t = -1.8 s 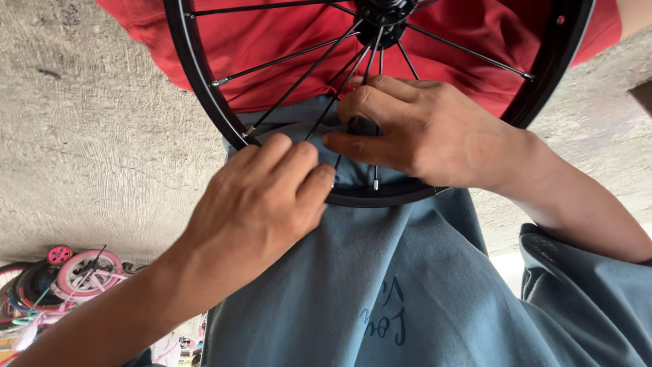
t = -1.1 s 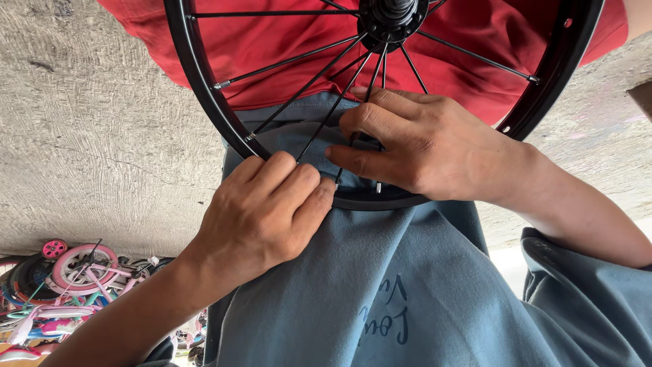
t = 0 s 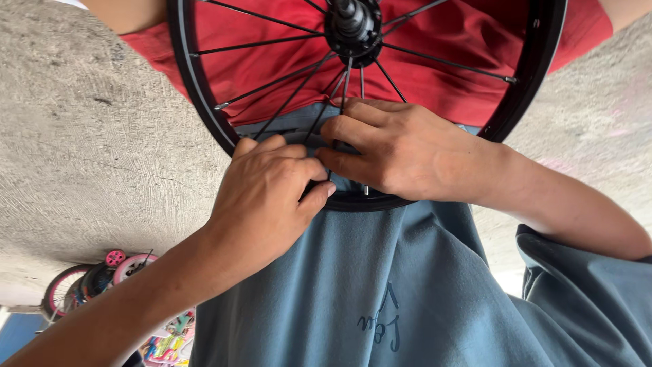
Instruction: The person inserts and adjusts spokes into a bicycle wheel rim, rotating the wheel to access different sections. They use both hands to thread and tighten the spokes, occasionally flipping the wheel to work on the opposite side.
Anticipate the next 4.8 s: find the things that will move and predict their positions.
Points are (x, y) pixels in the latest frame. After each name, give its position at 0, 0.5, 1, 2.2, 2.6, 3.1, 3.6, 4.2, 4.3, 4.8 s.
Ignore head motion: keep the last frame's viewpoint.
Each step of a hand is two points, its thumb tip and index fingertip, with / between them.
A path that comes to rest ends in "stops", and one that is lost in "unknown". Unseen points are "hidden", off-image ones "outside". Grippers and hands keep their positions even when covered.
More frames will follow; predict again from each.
small black spoked bicycle wheel: (359, 39) (357, 41) (357, 43) (357, 52) (355, 53) (354, 61) (360, 56) (361, 53) (362, 55) (360, 60)

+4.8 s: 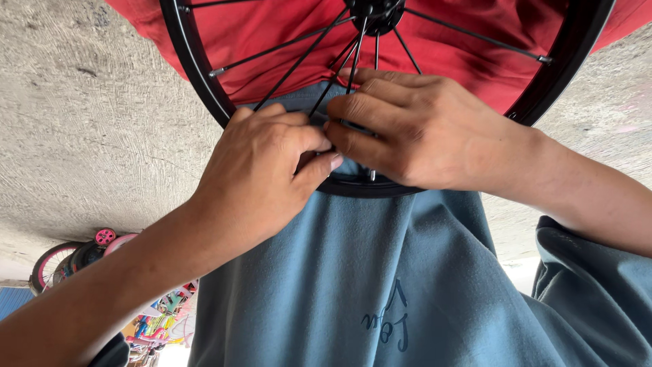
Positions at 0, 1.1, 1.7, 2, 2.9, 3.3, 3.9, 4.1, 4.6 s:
small black spoked bicycle wheel: (379, 22) (371, 26) (368, 27) (367, 26) (366, 30) (366, 32) (365, 33) (370, 31) (368, 21)
left hand: (338, 163)/(321, 160) (323, 177)/(313, 172) (325, 175)/(309, 166) (321, 178)/(310, 173) (325, 178)/(310, 167) (324, 177)/(310, 166) (322, 179)/(312, 168) (327, 174)/(315, 166) (303, 194)/(311, 168)
right hand: (358, 153)/(344, 130) (356, 156)/(342, 139) (353, 156)/(338, 138) (354, 159)/(339, 142) (345, 160)/(331, 139) (346, 163)/(333, 140) (348, 164)/(335, 144) (350, 158)/(335, 138) (351, 152)/(323, 130)

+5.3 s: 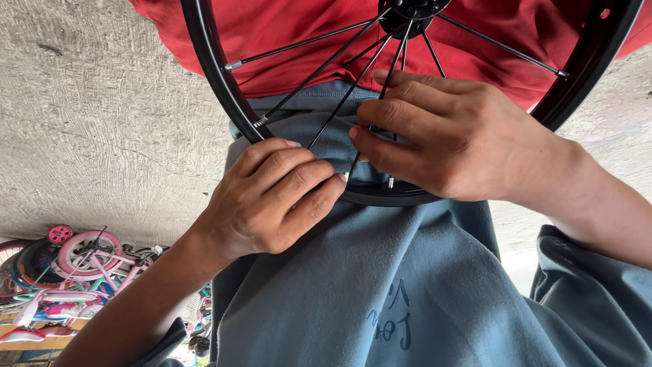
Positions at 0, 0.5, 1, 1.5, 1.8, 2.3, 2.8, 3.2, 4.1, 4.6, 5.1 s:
small black spoked bicycle wheel: (410, 24) (409, 22) (403, 22) (404, 24) (405, 27) (410, 33) (562, 112) hidden hidden hidden (455, 187)
left hand: (331, 189)/(339, 178) (332, 188)/(338, 177) (330, 188)/(335, 179) (337, 193)/(327, 192) (342, 187)/(355, 170) (350, 197)/(361, 178) (491, 314)/(479, 271) unknown
right hand: (383, 149)/(360, 132) (381, 149)/(358, 129) (375, 150)/(355, 130) (381, 153)/(355, 134) (397, 167)/(366, 142) (379, 185)/(378, 160) (584, 308)/outside unknown

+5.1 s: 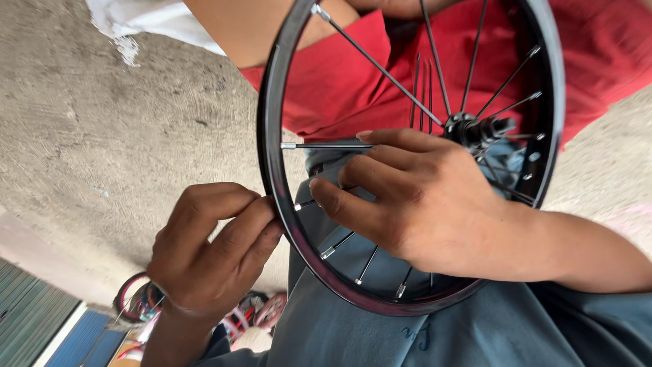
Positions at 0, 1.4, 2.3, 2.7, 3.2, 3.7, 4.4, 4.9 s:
small black spoked bicycle wheel: (423, 133) (400, 129) (387, 133) (379, 131) (373, 131) (370, 132) (366, 131) (364, 130)
left hand: (282, 218)/(272, 201) (252, 209)/(239, 198) (242, 208)/(231, 198) (238, 207)/(225, 198) (237, 208)/(220, 195) (234, 207)/(220, 200) (235, 208)/(215, 197) (233, 207)/(214, 198)
right hand: (352, 213)/(321, 184) (319, 211)/(290, 179) (308, 208)/(278, 181) (304, 210)/(272, 181) (299, 207)/(271, 181) (297, 208)/(268, 183) (293, 207)/(264, 182) (290, 209)/(262, 184)

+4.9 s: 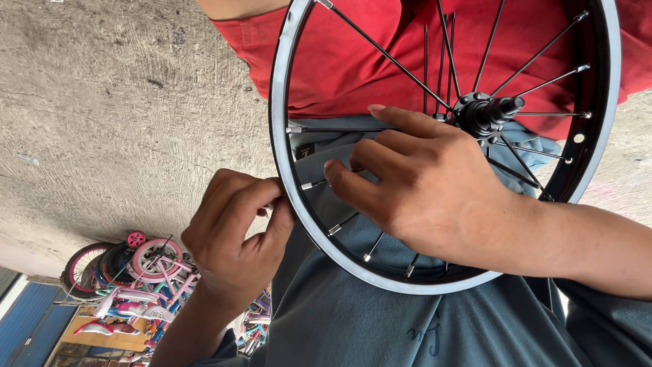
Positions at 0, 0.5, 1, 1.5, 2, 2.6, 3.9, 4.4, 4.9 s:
small black spoked bicycle wheel: (452, 117) (450, 118) (448, 114) (566, 91) outside outside outside outside outside
left hand: (292, 189)/(281, 182) (290, 191)/(281, 185) (290, 194)/(279, 186) (530, 129)/(531, 52) outside unknown
right hand: (362, 193)/(336, 168) (362, 193)/(333, 168) (362, 193)/(333, 169) (560, 124)/(547, 111) outside outside outside outside unknown

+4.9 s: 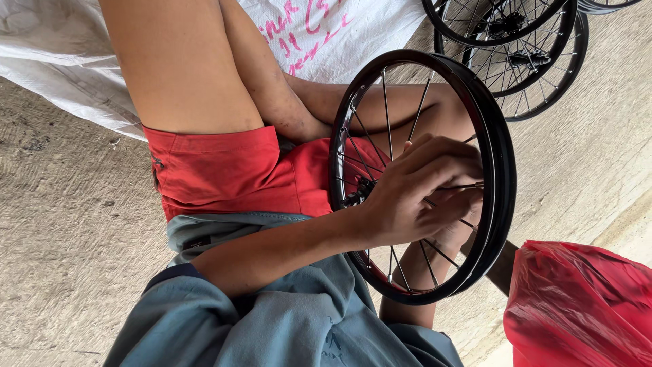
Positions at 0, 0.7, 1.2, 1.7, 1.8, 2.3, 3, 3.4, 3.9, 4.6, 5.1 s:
small black spoked bicycle wheel: (418, 177) (416, 175) (421, 169) (358, 168) (307, 170) (241, 143) (282, 113) (286, 100) (282, 101) (279, 97) (252, 82)
left hand: (477, 198)/(481, 175) (415, 146)/(435, 130) (386, 183)/(393, 179) (330, 229)/(337, 211) (295, 233)/(304, 207) (223, 169)/(230, 149) (269, 135)/(273, 115) (267, 111)/(276, 101) (271, 122)/(278, 101) (269, 115)/(269, 108) (213, 95)/(193, 100)
right hand: (472, 172)/(457, 161) (464, 195)/(449, 183) (502, 173)/(488, 175) (413, 110)/(404, 128) (337, 104)/(333, 126) (221, 47)/(206, 51) (388, 43)/(368, 27) (388, 20)/(364, 3) (386, 21)/(362, 2) (359, 29)/(351, 8) (264, 107)/(243, 82)

